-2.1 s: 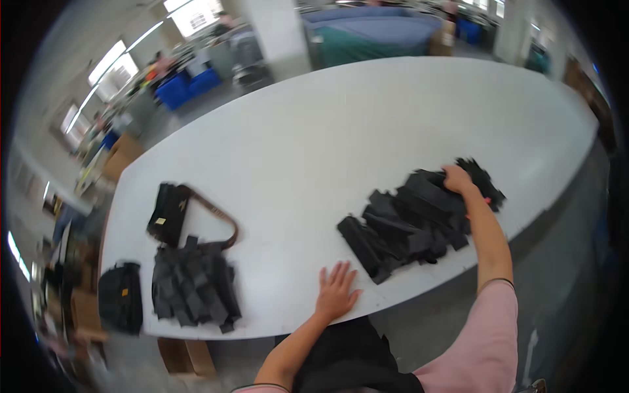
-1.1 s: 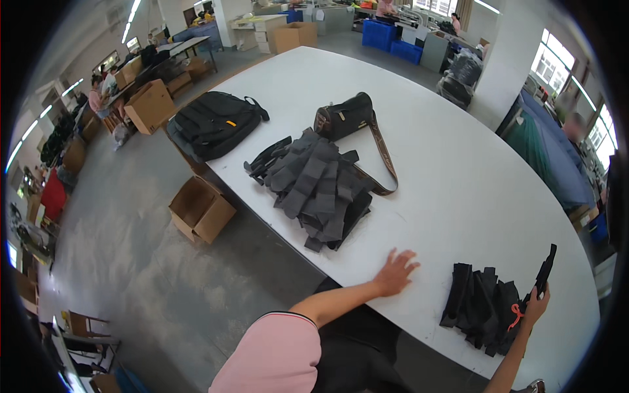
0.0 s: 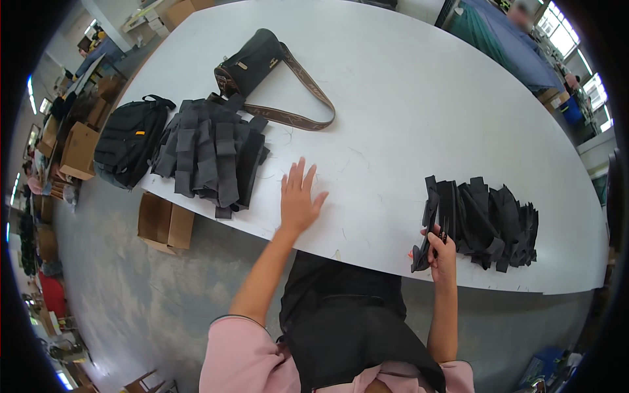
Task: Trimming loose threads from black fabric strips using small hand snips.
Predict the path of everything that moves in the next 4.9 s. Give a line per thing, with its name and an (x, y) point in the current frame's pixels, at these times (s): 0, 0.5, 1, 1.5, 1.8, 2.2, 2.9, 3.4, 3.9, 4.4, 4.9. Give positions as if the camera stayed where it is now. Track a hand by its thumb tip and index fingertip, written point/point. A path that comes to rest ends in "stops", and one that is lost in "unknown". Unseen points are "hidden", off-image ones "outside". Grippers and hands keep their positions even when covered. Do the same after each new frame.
black fabric strip: (428, 224) (367, 212) (356, 203) (384, 217) (380, 222) (379, 223) (370, 241) (360, 264) (360, 265) (352, 272) (347, 281)
small thread snips with orange cord: (443, 234) (392, 220) (399, 219) (395, 219) (394, 226) (390, 229) (391, 235) (402, 253) (384, 258) (385, 263) (378, 272)
left hand: (330, 197)/(321, 168) (335, 234)/(329, 212) (362, 215)/(350, 182) (370, 236)/(361, 203) (374, 245)/(377, 225) (376, 250)/(371, 225) (360, 242)/(368, 231) (358, 235)/(365, 248) (361, 235)/(367, 248) (364, 240)/(367, 256) (365, 250)/(366, 265)
right hand: (430, 232)/(427, 224) (380, 229)/(381, 226) (390, 219)/(383, 219) (375, 219)/(377, 215) (373, 226)/(376, 219) (369, 230)/(385, 214) (392, 239)/(393, 228) (392, 260)/(398, 244) (386, 264)/(386, 251) (393, 264)/(389, 254) (385, 276)/(380, 268)

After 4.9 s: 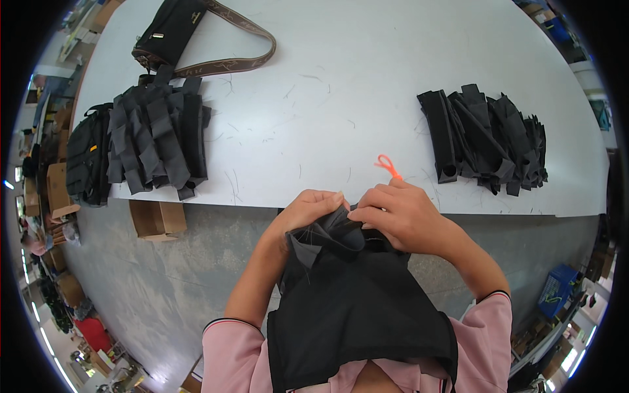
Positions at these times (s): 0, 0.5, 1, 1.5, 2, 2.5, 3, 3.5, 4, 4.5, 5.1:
black fabric strip: (327, 235) (325, 237) (328, 243) (331, 247) (332, 246) (362, 211) (342, 188) (343, 184) (329, 179) (321, 170) (323, 178)
small thread snips with orange cord: (360, 221) (356, 224) (376, 215) (356, 228) (364, 229) (375, 241) (377, 220) (368, 220) (373, 190) (356, 224) (353, 232)
left hand: (340, 193)/(347, 211) (343, 196)/(348, 213) (348, 201)/(351, 220) (352, 204)/(356, 222) (353, 204)/(356, 223) (353, 208)/(357, 191) (349, 215)/(340, 192) (346, 213)/(334, 192) (335, 186)/(338, 176) (297, 166)/(336, 164) (300, 172)/(336, 168)
right hand: (370, 224)/(361, 216) (373, 228)/(366, 226) (375, 229)/(365, 215) (372, 231)/(361, 224) (374, 235)/(365, 224) (377, 231)/(373, 222) (379, 229)/(380, 209) (375, 230)/(376, 217) (363, 203)/(368, 188) (353, 229)/(355, 214) (353, 235)/(355, 222)

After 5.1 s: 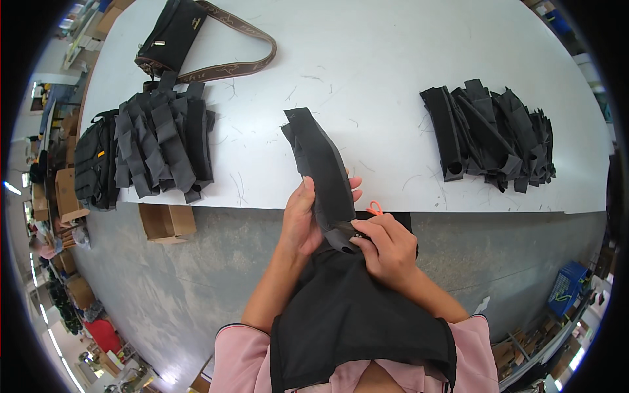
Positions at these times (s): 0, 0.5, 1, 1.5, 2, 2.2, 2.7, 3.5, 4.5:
small thread snips with orange cord: (356, 233) (355, 233) (366, 202) (367, 207) (365, 210) (375, 215) (353, 210) (357, 210) (343, 235)
left hand: (302, 173)/(339, 169) (302, 176)/(335, 168) (305, 180)/(327, 167) (309, 183)/(329, 172) (312, 186)/(332, 175) (315, 186)/(331, 173) (319, 187)/(338, 176) (320, 192)/(332, 179) (330, 193)/(356, 186)
right hand: (357, 236)/(358, 223) (357, 234)/(359, 222) (368, 210)/(372, 195) (370, 213)/(374, 200) (370, 215)/(373, 203) (375, 218)/(379, 207) (355, 218)/(357, 204) (361, 213)/(363, 204) (345, 240)/(348, 227)

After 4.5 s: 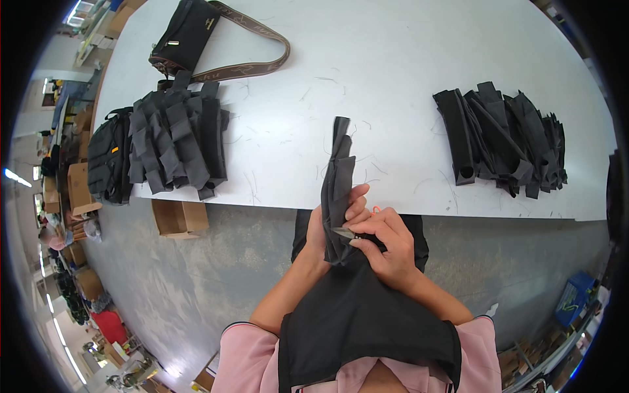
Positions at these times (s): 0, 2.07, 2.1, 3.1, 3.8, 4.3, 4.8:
black fabric strip: (337, 189) (342, 207) (343, 207) (352, 212) (358, 219) (357, 192) (358, 192)
small thread snips with orange cord: (354, 236) (382, 198) (382, 199) (390, 189) (421, 152) (401, 183) (414, 188)
left hand: (343, 194)/(368, 187) (352, 208)/(361, 189) (352, 208)/(361, 189) (360, 218)/(367, 199) (370, 206)/(381, 185) (369, 207)/(364, 176) (366, 206)/(362, 174)
right hand: (356, 241)/(360, 228) (382, 204)/(383, 188) (383, 205)/(384, 188) (377, 193)/(380, 178) (396, 163)/(394, 168) (399, 192)/(406, 176) (405, 192)/(411, 181)

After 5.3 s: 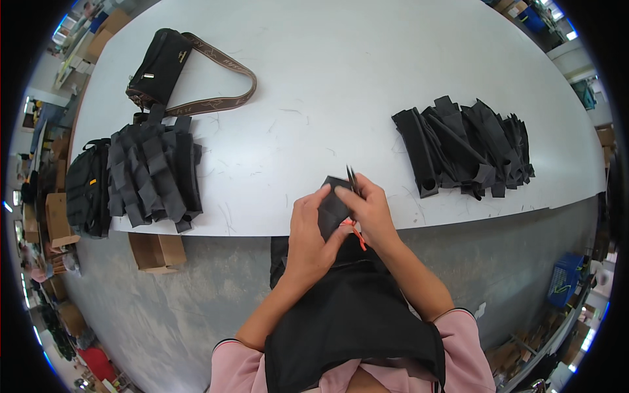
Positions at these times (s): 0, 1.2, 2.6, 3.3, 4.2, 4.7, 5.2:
black fabric strip: (333, 209) (326, 226) (323, 222) (318, 219) (314, 221) (321, 230) (323, 246)
small thread snips with orange cord: (354, 184) (343, 215) (347, 230) (345, 235) (342, 240) (348, 240) (338, 249)
left hand: (346, 229)/(323, 185) (334, 228)/(334, 215) (324, 226)/(323, 214) (322, 228)/(319, 208) (319, 228)/(316, 207) (324, 236)/(323, 217) (330, 256)/(336, 231)
right hand: (343, 186)/(344, 186) (348, 222)/(345, 209) (333, 235)/(335, 221) (349, 242)/(346, 227) (346, 245)/(347, 233) (351, 240)/(350, 230) (344, 252)/(342, 240)

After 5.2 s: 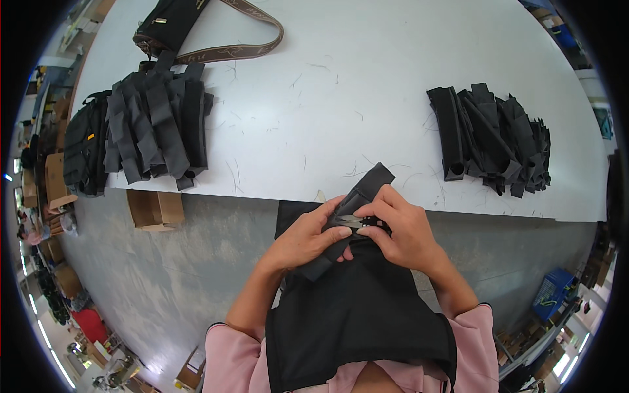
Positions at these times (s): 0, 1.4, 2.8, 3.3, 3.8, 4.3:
black fabric strip: (343, 218) (342, 208) (344, 181) (319, 164) (322, 165) (325, 159)
small thread snips with orange cord: (361, 224) (382, 201) (371, 205) (363, 236) (353, 232) (340, 231)
left hand: (350, 230)/(358, 203) (346, 220)/(348, 189) (343, 188)/(342, 171) (316, 155)/(326, 150) (317, 152)/(327, 148) (321, 151)/(329, 147)
right hand: (366, 228)/(366, 215) (383, 203)/(389, 190) (364, 208)/(371, 188) (356, 243)/(361, 224) (361, 239)/(360, 226) (346, 238)/(345, 224)

